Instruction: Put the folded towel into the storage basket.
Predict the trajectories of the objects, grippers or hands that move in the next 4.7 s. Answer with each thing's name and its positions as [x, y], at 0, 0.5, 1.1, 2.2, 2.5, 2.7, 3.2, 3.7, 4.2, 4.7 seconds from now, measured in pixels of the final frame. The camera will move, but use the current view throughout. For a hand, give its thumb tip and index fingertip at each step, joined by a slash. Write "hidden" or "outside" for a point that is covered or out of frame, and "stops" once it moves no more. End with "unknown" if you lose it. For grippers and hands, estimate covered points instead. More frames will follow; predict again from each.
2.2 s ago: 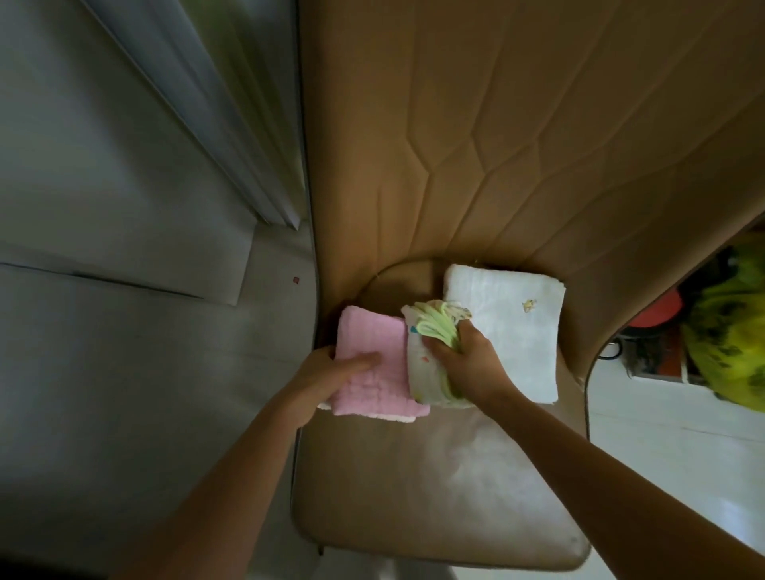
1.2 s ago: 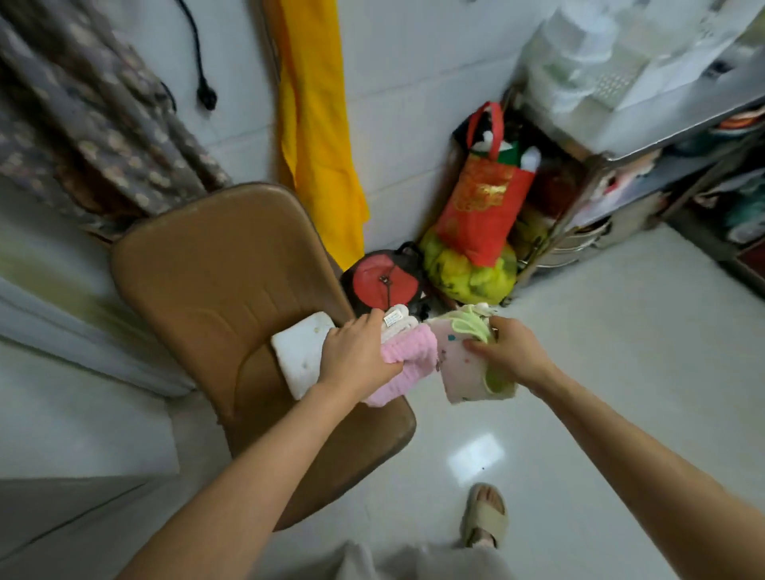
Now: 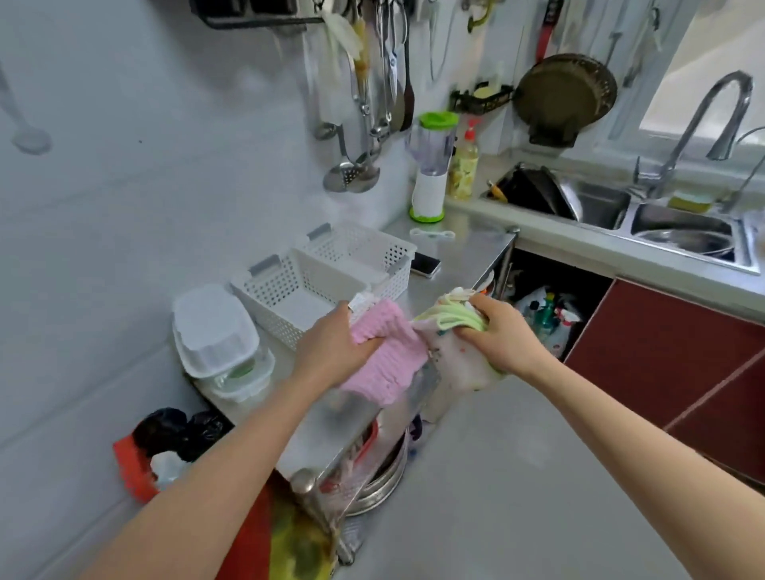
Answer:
bright pink and cream towel bundle: [387, 349] [291, 266] [264, 244] [323, 296] [327, 302] [320, 304] [322, 309] [320, 302] stops
green and patterned towel bundle: [454, 347] [344, 245] [309, 288] [327, 318] [328, 318] [340, 302] stops
left hand: [390, 330]/[361, 301] [287, 248]/[261, 255] [256, 223]/[225, 232] [318, 292]/[302, 279] [327, 303]/[320, 291] [323, 297]/[309, 286] [324, 305]/[305, 303] [310, 291]/[297, 291] [240, 301]/[244, 306] outside
right hand: [460, 329]/[466, 325] [347, 233]/[346, 230] [320, 273]/[298, 275] [341, 314]/[322, 315] [341, 314]/[326, 316] [325, 271]/[324, 279] [322, 288]/[333, 293] [316, 269]/[315, 273] [246, 270]/[259, 278] outside

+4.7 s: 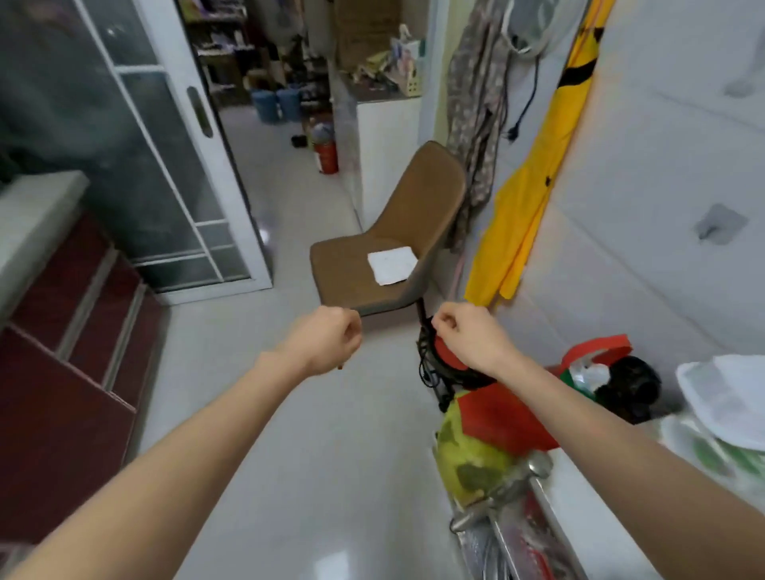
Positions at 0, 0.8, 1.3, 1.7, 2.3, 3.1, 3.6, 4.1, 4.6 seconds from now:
white embroidered towel: [392, 264] [392, 264] [392, 264] [388, 263] [371, 269] [400, 236] [490, 378] outside outside
left hand: [357, 331]/[356, 336] [311, 246]/[310, 250] [346, 223]/[340, 227] [362, 254]/[353, 264] [361, 247]/[357, 254] [409, 205]/[409, 213] [524, 321]/[526, 334] outside outside
right hand: [439, 319]/[439, 333] [391, 255]/[388, 261] [396, 227]/[397, 232] [395, 249]/[406, 247] [373, 250]/[380, 255] [397, 214]/[406, 223] [469, 365]/[502, 378] outside outside

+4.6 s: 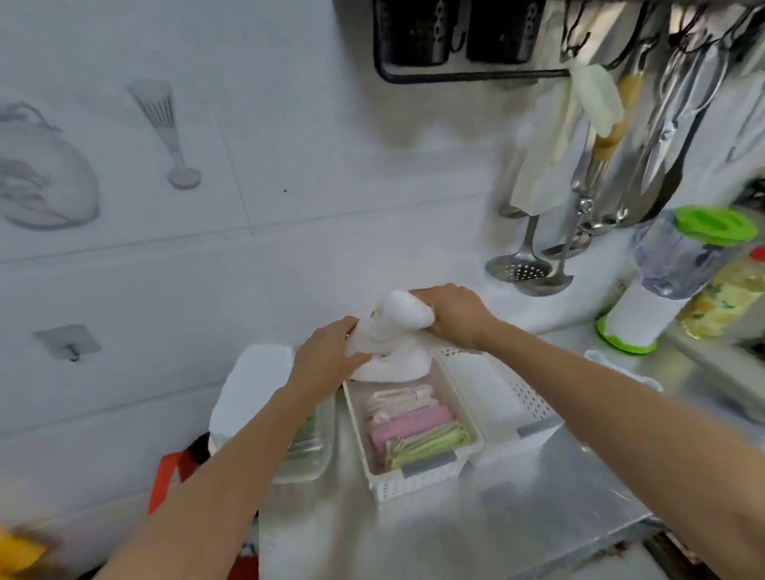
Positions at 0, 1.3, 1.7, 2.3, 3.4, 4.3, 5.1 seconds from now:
white embroidered towel: [394, 335] [384, 360] [383, 362] [392, 351] [393, 354] [369, 354] [369, 354]
left hand: [373, 353]/[364, 332] [364, 355]/[355, 331] [368, 352]/[361, 327] [364, 346]/[372, 319] [370, 345]/[368, 337] outside/[764, 541] unknown
right hand: [417, 316]/[403, 306] [408, 338]/[398, 320] [409, 336]/[400, 332] [378, 409]/[391, 409] [377, 399]/[384, 414] outside unknown

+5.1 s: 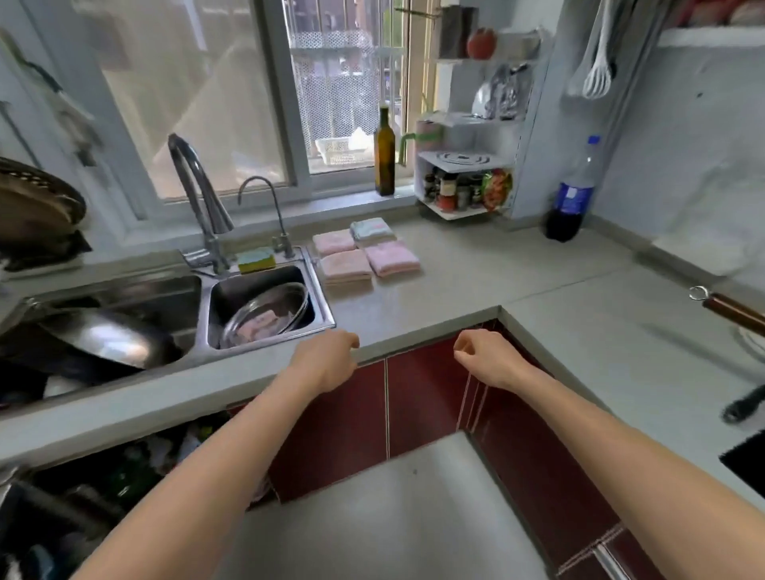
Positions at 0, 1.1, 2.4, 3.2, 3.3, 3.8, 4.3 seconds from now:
peach towel stack: [345, 268] [346, 264] [207, 396] hidden hidden hidden outside
fluffy pink towel: [391, 258] [388, 231] [232, 339] hidden hidden hidden hidden
left hand: [357, 351]/[358, 338] [348, 294]/[349, 276] [212, 369]/[201, 368] unknown
right hand: [456, 351]/[455, 351] [400, 265]/[382, 257] [210, 366]/[198, 366] unknown

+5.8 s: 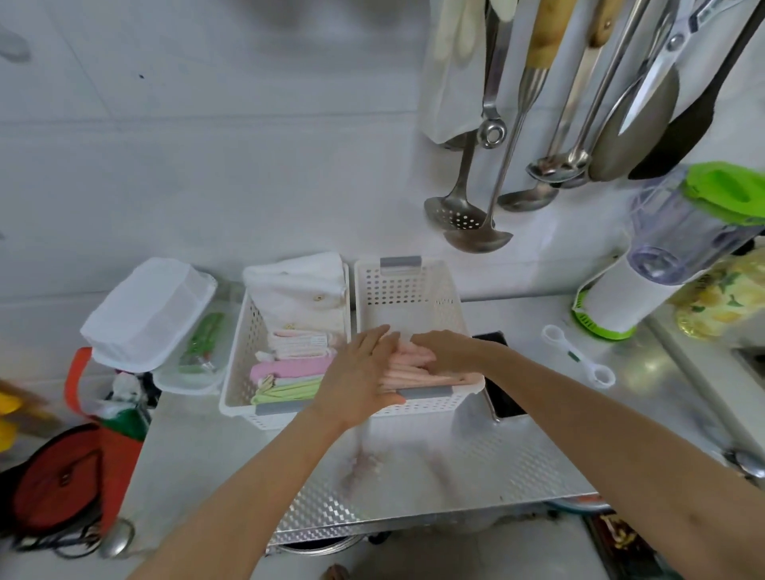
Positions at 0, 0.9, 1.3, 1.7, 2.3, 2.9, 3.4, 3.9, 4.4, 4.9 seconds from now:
left hand: [406, 396]/[399, 334] [506, 372]/[504, 372] outside unknown
right hand: [423, 361]/[420, 358] [569, 405]/[568, 423] outside unknown

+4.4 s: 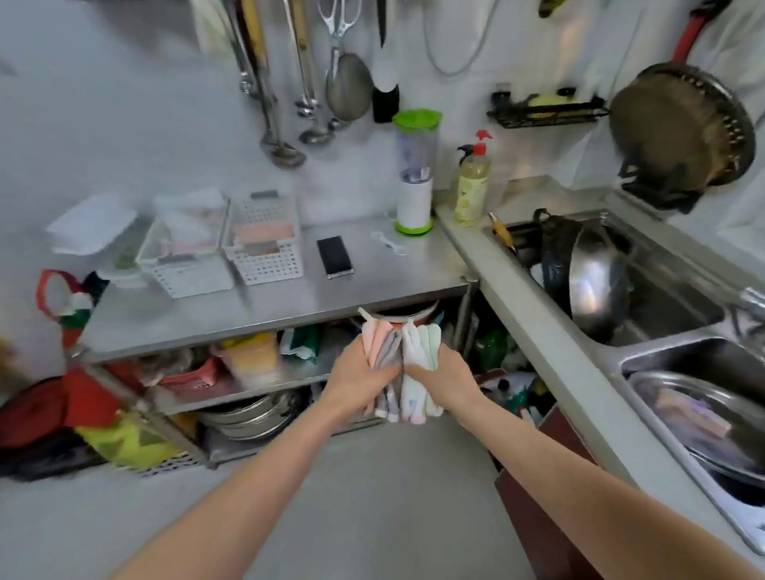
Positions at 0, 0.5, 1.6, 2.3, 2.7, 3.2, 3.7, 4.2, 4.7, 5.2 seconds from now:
pale pink and gray towel stack: [381, 362] [203, 254] [195, 172] [259, 192] [270, 220] [262, 220] [254, 216] hidden hidden hidden
pale mint towel stack: [420, 368] [246, 240] [216, 181] [211, 179] [211, 175] [211, 175] [211, 175] hidden hidden hidden
left hand: [401, 360]/[400, 350] [201, 255]/[198, 248] [184, 173]/[179, 170] [247, 180]/[256, 176] [257, 216]/[267, 214] [251, 220]/[256, 220] [241, 206]/[243, 210] [88, 235]/[92, 236] outside unknown
right hand: [406, 363]/[413, 355] [259, 244]/[261, 242] [260, 205]/[247, 198] [247, 225]/[255, 216] [247, 230]/[253, 221] [260, 216]/[264, 207] [263, 209]/[265, 211] [116, 216]/[124, 223] outside unknown

